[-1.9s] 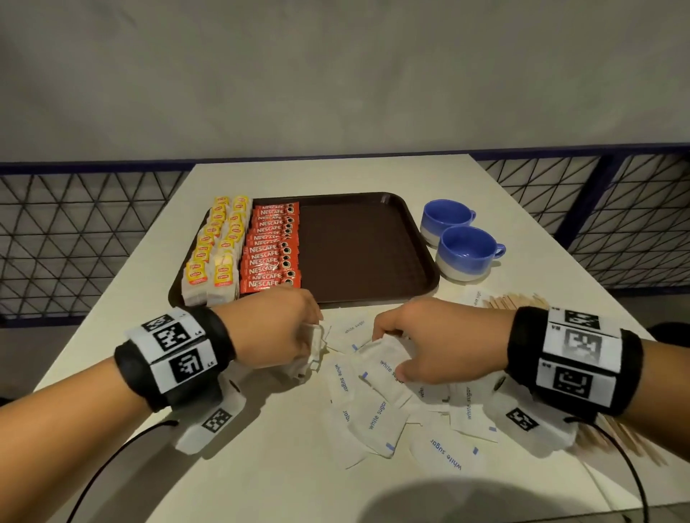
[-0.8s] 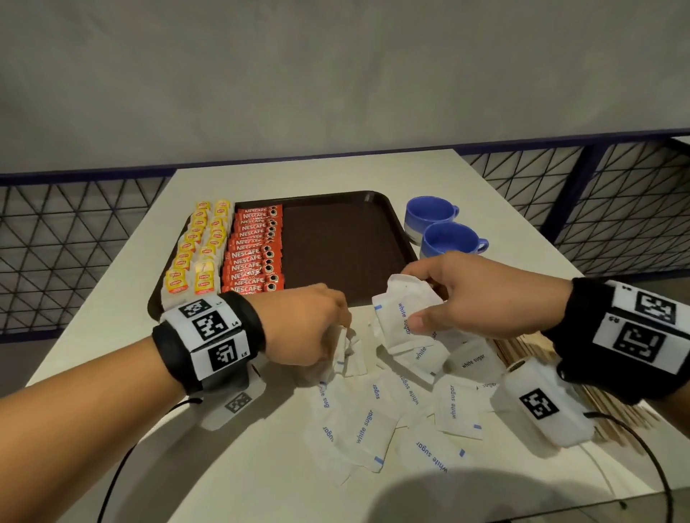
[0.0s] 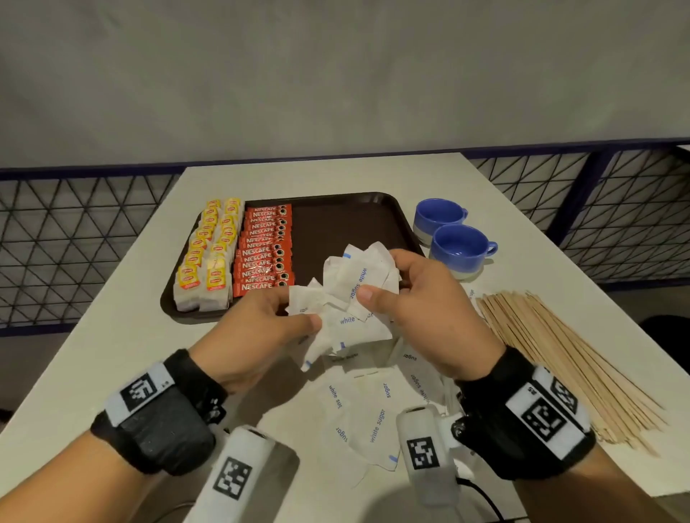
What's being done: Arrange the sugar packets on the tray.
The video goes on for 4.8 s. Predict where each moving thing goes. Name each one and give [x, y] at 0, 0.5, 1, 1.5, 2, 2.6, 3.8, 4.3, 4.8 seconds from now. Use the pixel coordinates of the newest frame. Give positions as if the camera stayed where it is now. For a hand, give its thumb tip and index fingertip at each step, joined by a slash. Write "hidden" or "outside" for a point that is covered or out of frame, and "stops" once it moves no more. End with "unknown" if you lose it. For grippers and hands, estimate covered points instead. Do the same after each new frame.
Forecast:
bunch of white sugar packets: [336, 311] [340, 301] [330, 304] [314, 276] [318, 278] [304, 273] [268, 273] [292, 295] [260, 277]
white sugar packet: hidden hidden hidden hidden hidden hidden [325, 385] [293, 288] hidden
left hand: [318, 320]/[328, 306] [325, 308]/[342, 273] [321, 256]/[342, 253] [308, 257]/[329, 254] [310, 263]/[335, 250] [312, 268]/[325, 262] [281, 275]/[293, 263] [275, 250]/[325, 253] [280, 274]/[288, 265]
right hand: [358, 288]/[358, 262] [351, 277]/[359, 251] [325, 283]/[330, 246] [324, 313]/[359, 286] [352, 289]/[361, 263] [343, 300]/[344, 297] [323, 384]/[313, 356] [291, 284]/[291, 266] [385, 469]/[325, 385]

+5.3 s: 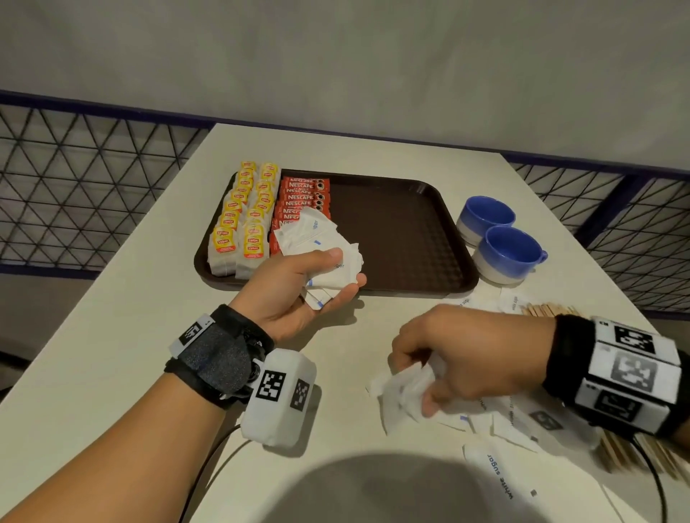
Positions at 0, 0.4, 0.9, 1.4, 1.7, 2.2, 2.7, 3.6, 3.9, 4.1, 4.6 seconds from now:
bunch of white sugar packets: [319, 254] [332, 269] [319, 252] [294, 241] [289, 235] [291, 236] [291, 234] [286, 232] [280, 231] stops
small clump of white sugar packets: [406, 394] [364, 261] hidden hidden hidden hidden hidden hidden hidden hidden hidden
white sugar packet: hidden hidden [356, 237] [357, 189] [364, 159] [347, 177] [345, 183] [337, 160] stops
white sugar packet: hidden hidden hidden hidden hidden hidden hidden [321, 219] [326, 223] [330, 226] [353, 172]
left hand: [342, 257]/[345, 248] [345, 244]/[369, 245] [340, 246]/[361, 235] [318, 234]/[320, 214] [315, 230]/[319, 210] [319, 234]/[314, 206] [316, 233]/[313, 205] [321, 234]/[320, 204] [310, 228]/[305, 204] [312, 225]/[302, 205] [310, 227]/[310, 209]
right hand: [419, 414]/[402, 378] [371, 282]/[372, 268] [354, 244]/[356, 222] [375, 182]/[372, 174] [372, 151]/[371, 151] [353, 170]/[356, 168] [353, 173]/[354, 171] [329, 227]/[331, 202] [338, 229]/[334, 209] [337, 224]/[334, 219] [363, 172]/[367, 168]

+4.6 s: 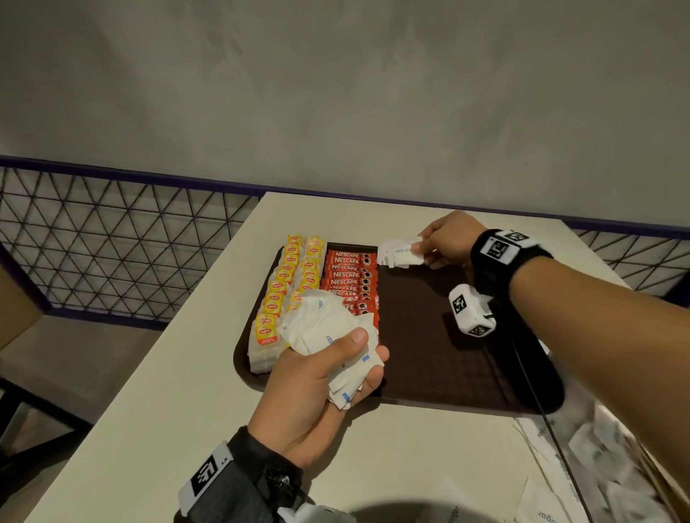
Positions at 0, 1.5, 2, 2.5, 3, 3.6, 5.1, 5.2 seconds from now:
bunch of white sugar packets: [331, 343] [355, 350] [331, 337] [323, 338] [333, 342] [329, 339] [334, 343] [337, 343]
white sugar packet: hidden [398, 363] [395, 340] [407, 254] [393, 269] stops
left hand: [366, 340]/[364, 312] [393, 372]/[388, 321] [386, 356]/[367, 305] [362, 336]/[360, 309] [371, 350]/[362, 313] [347, 353]/[344, 299] [354, 330]/[359, 313] [359, 330]/[367, 320]
right hand: [416, 252]/[419, 247] [400, 340]/[395, 327] [412, 339]/[409, 335] [417, 263]/[428, 263] [404, 274]/[413, 273] [407, 238]/[411, 242] [427, 272]/[427, 268] [423, 268]/[424, 264]

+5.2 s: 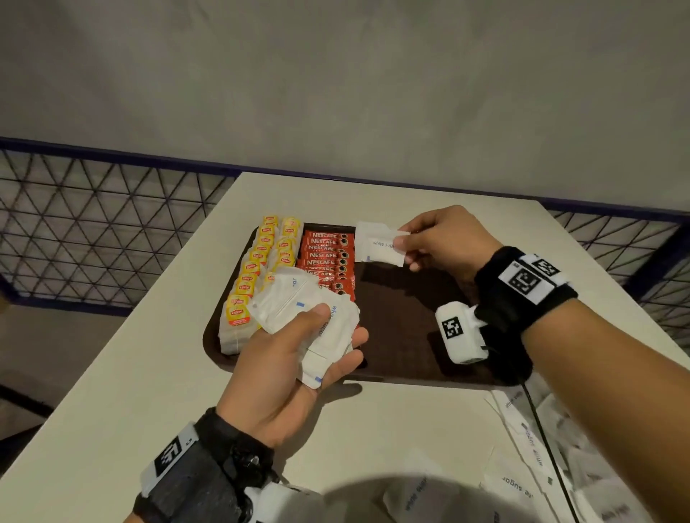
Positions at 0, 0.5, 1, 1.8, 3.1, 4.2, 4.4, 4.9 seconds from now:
bunch of white sugar packets: [306, 320] [310, 325] [309, 322] [313, 322] [322, 329] [301, 320] stops
white sugar packet: [386, 246] [371, 257] [367, 253] stops
white sugar packet: hidden hidden hidden [359, 312] [383, 307] [369, 264] [370, 266] [363, 265]
left hand: [329, 307]/[337, 296] [334, 311]/[338, 297] [333, 317]/[337, 291] [347, 326]/[352, 294] [341, 307]/[359, 298] [344, 327]/[340, 296] [343, 325]/[338, 292] [319, 326]/[320, 275]
right hand: [398, 245]/[399, 242] [382, 259]/[387, 253] [390, 227]/[393, 229] [374, 310]/[378, 296] [379, 305]/[376, 302] [365, 259]/[370, 253] [365, 266]/[373, 254] [354, 233]/[359, 233]

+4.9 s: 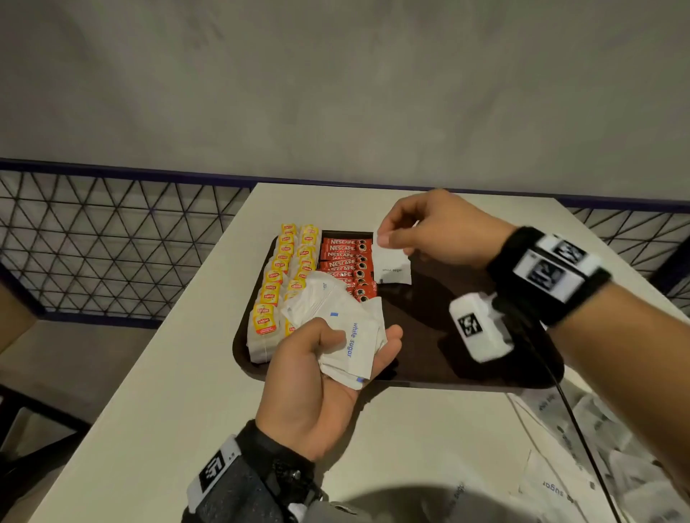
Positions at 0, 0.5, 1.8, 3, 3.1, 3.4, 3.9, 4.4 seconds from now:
bunch of white sugar packets: [334, 326] [340, 323] [324, 320] [332, 326] [333, 324] [332, 308] [329, 317] [328, 319]
white sugar packet: [351, 340] [399, 332] [424, 346] [394, 282] stops
white sugar packet: hidden hidden hidden hidden hidden [368, 333] [391, 323] [391, 320]
left hand: [350, 332]/[348, 282] [383, 331]/[382, 292] [372, 333]/[356, 288] [363, 332]/[362, 305] [353, 343]/[357, 300] [366, 347]/[363, 289] [361, 320]/[361, 295] [377, 337]/[362, 296]
right hand: [377, 239]/[382, 238] [390, 348]/[391, 306] [419, 335]/[408, 300] [399, 264]/[408, 253] [400, 247]/[408, 241] [374, 325]/[380, 302] [414, 306]/[404, 290] [410, 331]/[399, 315]

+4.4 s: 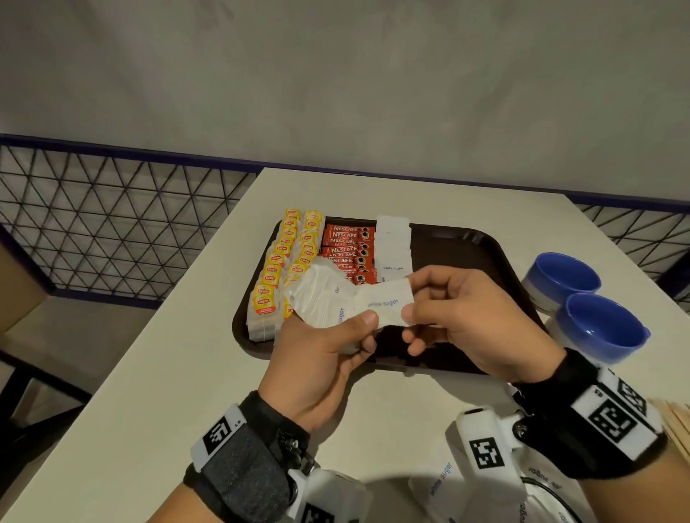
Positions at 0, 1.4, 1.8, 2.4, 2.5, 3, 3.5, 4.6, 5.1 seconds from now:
bunch of white sugar packets: [325, 300] [323, 300] [328, 299] [314, 297] [317, 297] [326, 305] [328, 305] [331, 305] [341, 315]
white sugar packet: [386, 302] [396, 279] [388, 281] [388, 281] [388, 281] [388, 281] [388, 281] hidden hidden
white sugar packet: hidden hidden [352, 308] [388, 298] [391, 301] [414, 257] [400, 287] hidden hidden
white sugar packet: hidden hidden hidden hidden hidden hidden hidden [380, 304] [404, 293]
left hand: [372, 319]/[360, 279] [350, 316]/[339, 267] [356, 316]/[356, 278] [355, 301]/[353, 282] [358, 310]/[356, 285] [343, 289]/[351, 277] [346, 292]/[345, 273] [365, 298]/[360, 273] [364, 307]/[370, 291]
right hand: [405, 316]/[395, 300] [398, 277]/[407, 267] [369, 257]/[379, 257] [398, 309]/[394, 291] [401, 312]/[398, 290] [419, 256]/[422, 251] [403, 283]/[413, 274] [392, 317]/[385, 290] [411, 300]/[399, 264]

